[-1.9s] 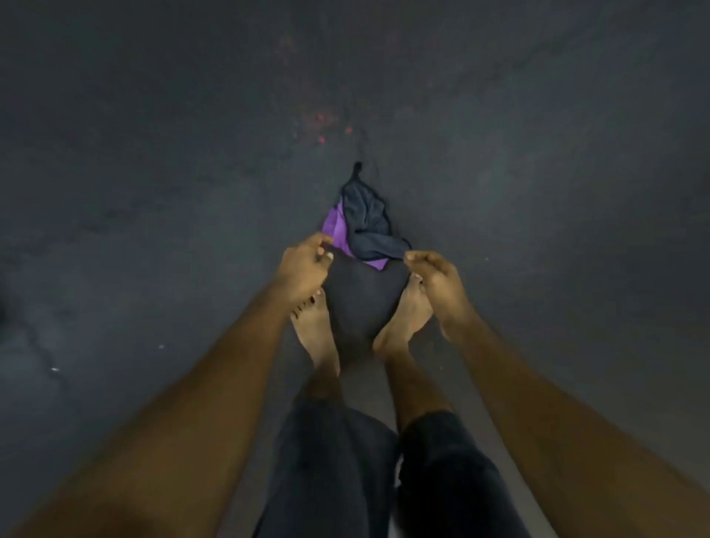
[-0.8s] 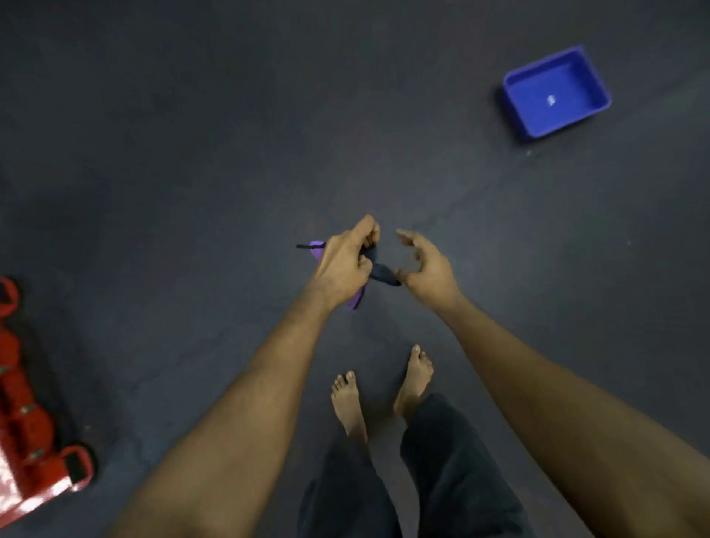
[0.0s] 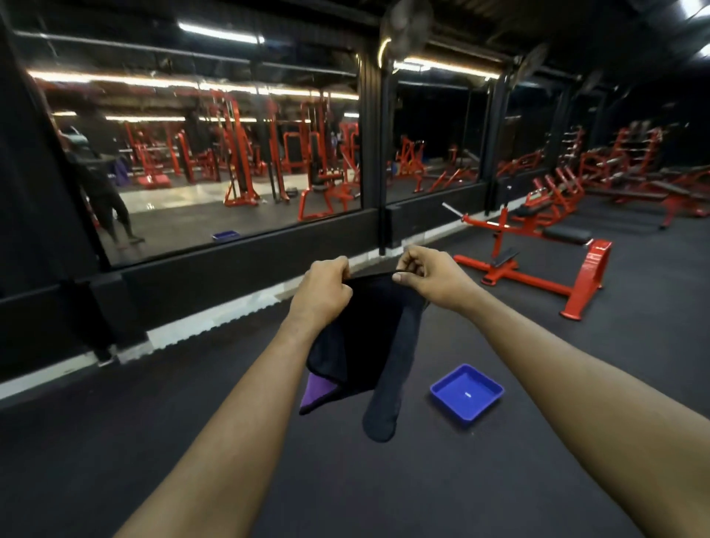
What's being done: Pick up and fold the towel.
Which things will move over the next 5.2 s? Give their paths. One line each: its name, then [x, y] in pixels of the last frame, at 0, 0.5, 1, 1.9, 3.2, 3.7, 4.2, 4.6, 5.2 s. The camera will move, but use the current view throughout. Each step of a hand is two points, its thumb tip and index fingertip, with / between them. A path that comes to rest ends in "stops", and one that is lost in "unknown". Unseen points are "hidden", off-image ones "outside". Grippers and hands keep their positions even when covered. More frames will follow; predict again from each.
purple and black towel: [366, 344] [407, 318] [427, 286] [411, 343] [429, 377] [389, 336] [378, 326] [383, 334] [393, 345]
left hand: [333, 289]/[341, 284] [330, 242]/[322, 254] [330, 215]/[322, 226] [354, 253]/[350, 270] [418, 282]/[405, 284] [389, 249]/[396, 251] [348, 229]/[355, 231] [371, 234]/[381, 234] [343, 263]/[347, 261]
right hand: [398, 275]/[406, 274] [472, 250]/[473, 253] [527, 213]/[529, 216] [451, 263]/[464, 265] [410, 285]/[416, 281] [409, 318]/[399, 303] [426, 266]/[423, 286] [412, 295]/[424, 303] [441, 260]/[445, 253]

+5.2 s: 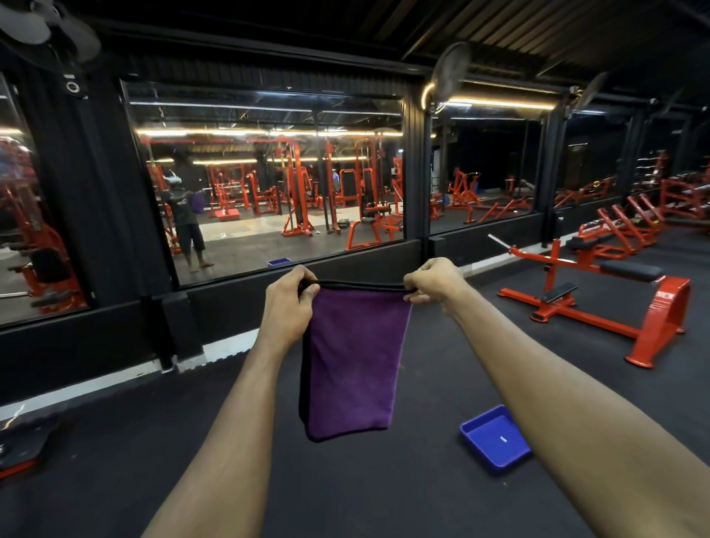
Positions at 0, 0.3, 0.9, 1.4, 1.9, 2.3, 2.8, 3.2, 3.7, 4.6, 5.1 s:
purple and black towel: [354, 359] [352, 347] [370, 349] [379, 360] [364, 329] [344, 324] [335, 306] [340, 302] [328, 307] [343, 289] [349, 288]
left hand: [312, 287]/[315, 286] [307, 282]/[308, 281] [296, 288]/[298, 294] [364, 294]/[356, 290] [341, 254]/[344, 253] [292, 232]/[291, 234] [248, 245]/[242, 245] [237, 246]/[233, 250] [227, 255]/[222, 260] [239, 249]/[232, 253] [247, 252]/[238, 258]
right hand: [404, 288]/[408, 282] [396, 285]/[401, 281] [388, 256]/[391, 264] [366, 286]/[377, 285] [376, 286]/[375, 293] [367, 317]/[372, 320] [398, 285]/[399, 289] [427, 252]/[423, 268] [408, 263]/[402, 284] [436, 242]/[430, 250] [439, 239]/[439, 249]

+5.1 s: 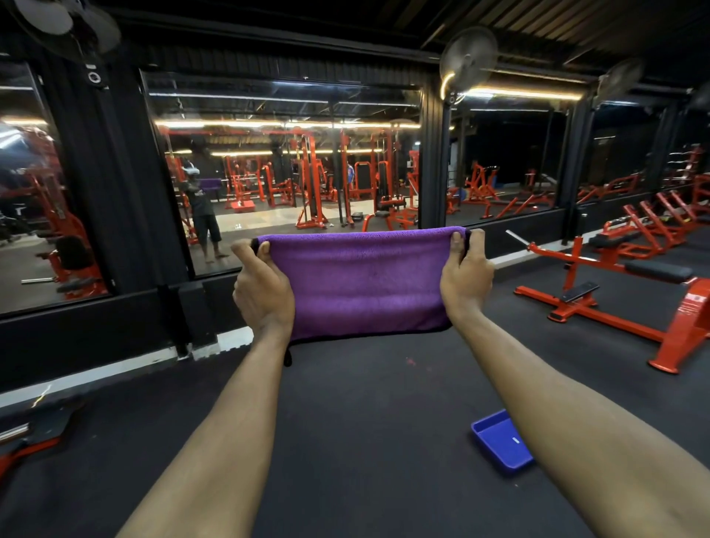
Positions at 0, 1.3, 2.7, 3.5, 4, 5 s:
purple and black towel: [363, 283] [360, 354] [318, 339] [110, 331] [47, 313] outside
left hand: [258, 244]/[250, 250] [340, 281]/[356, 277] [279, 298]/[275, 288] [70, 303]/[66, 301] [8, 293]/[8, 293] outside
right hand: [460, 233]/[459, 245] [364, 300]/[361, 297] [338, 298]/[331, 297] [126, 299]/[120, 296] [52, 301]/[55, 299] outside

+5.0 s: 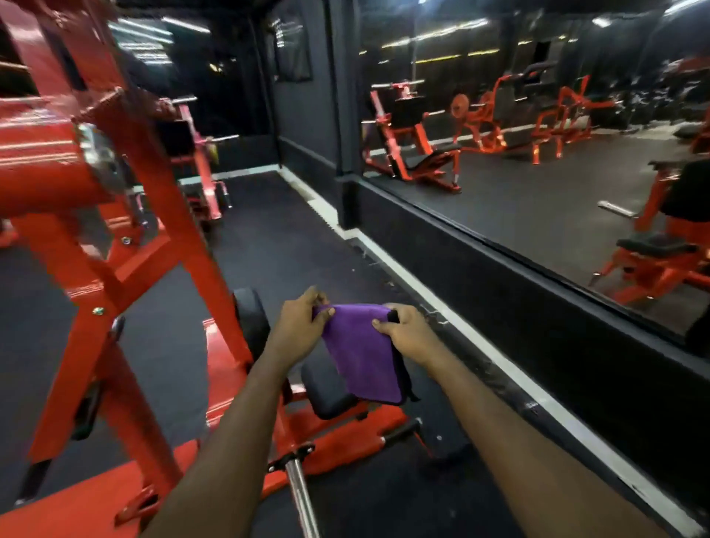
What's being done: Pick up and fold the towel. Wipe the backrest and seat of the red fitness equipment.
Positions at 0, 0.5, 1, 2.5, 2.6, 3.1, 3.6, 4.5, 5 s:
purple and black towel: [365, 352] [318, 318] [268, 309] [272, 297] [271, 300] [273, 315] [270, 318] stops
left hand: [332, 312]/[327, 311] [256, 279]/[253, 285] [232, 268]/[217, 265] [228, 275]/[213, 269] [228, 275]/[214, 269] [234, 278]/[219, 271] [233, 276]/[216, 271] [229, 279]/[214, 274] [228, 280]/[216, 274]
right hand: [375, 326]/[374, 331] [318, 298]/[314, 298] [256, 307]/[257, 295] [252, 285]/[250, 280] [253, 289]/[250, 285] [261, 309]/[259, 305] stops

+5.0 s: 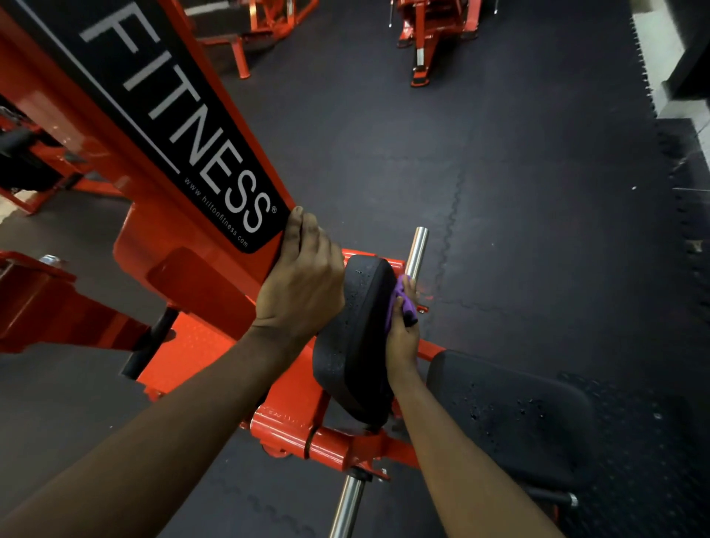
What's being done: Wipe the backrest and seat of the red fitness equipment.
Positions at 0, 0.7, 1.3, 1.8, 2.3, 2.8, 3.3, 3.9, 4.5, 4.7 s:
purple and black towel: [401, 305] [410, 310] [415, 319] [389, 352] [400, 355] [408, 328] [408, 370] [412, 364] [401, 331] [394, 359]
left hand: [327, 261]/[312, 239] [330, 257]/[313, 237] [331, 260]/[314, 239] [331, 269]/[313, 239] [336, 270]/[314, 242] [339, 263]/[312, 239] [345, 264]/[313, 241] [350, 266]/[315, 242] [336, 260]/[315, 240] [335, 259]/[315, 241]
right hand: [394, 294]/[401, 281] [404, 310]/[402, 307] [407, 299]/[395, 297] [367, 351]/[371, 332] [389, 342]/[383, 339] [399, 318]/[403, 310] [407, 358]/[394, 362] [407, 366]/[399, 366] [381, 319]/[384, 305] [373, 368]/[381, 349]

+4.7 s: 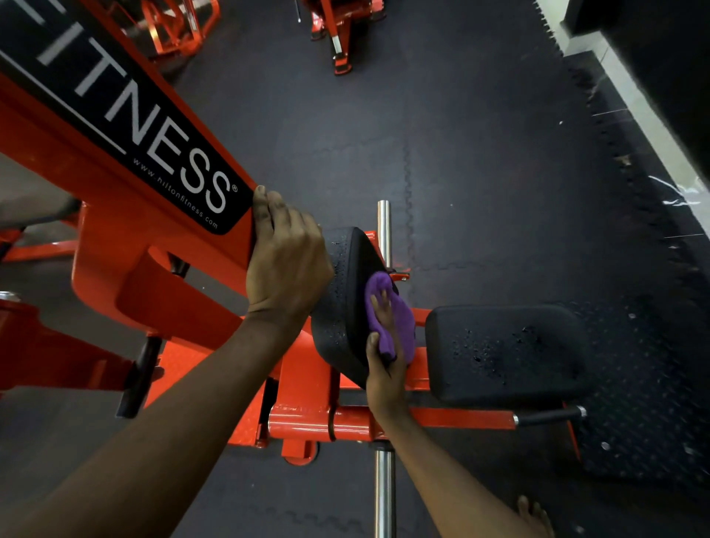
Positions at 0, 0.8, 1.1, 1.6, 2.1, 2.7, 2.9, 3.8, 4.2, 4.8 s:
purple and black towel: [390, 318] [412, 302] [386, 267] [390, 264] [406, 306] [395, 318] [390, 298] [362, 240] [357, 282] [353, 319]
left hand: [309, 232]/[284, 220] [308, 225]/[287, 215] [308, 232]/[287, 216] [304, 233]/[284, 216] [301, 231]/[285, 218] [308, 239]/[290, 224] [307, 233]/[294, 219] [263, 231]/[250, 205] [256, 225]/[249, 215] [252, 227]/[252, 229]
right hand: [374, 332]/[376, 314] [389, 268]/[383, 277] [356, 253]/[358, 235] [367, 236]/[369, 221] [400, 289]/[398, 295] [382, 318]/[378, 315] [392, 281]/[389, 263] [320, 229]/[319, 226] [320, 313]/[321, 259] [314, 329]/[321, 276]

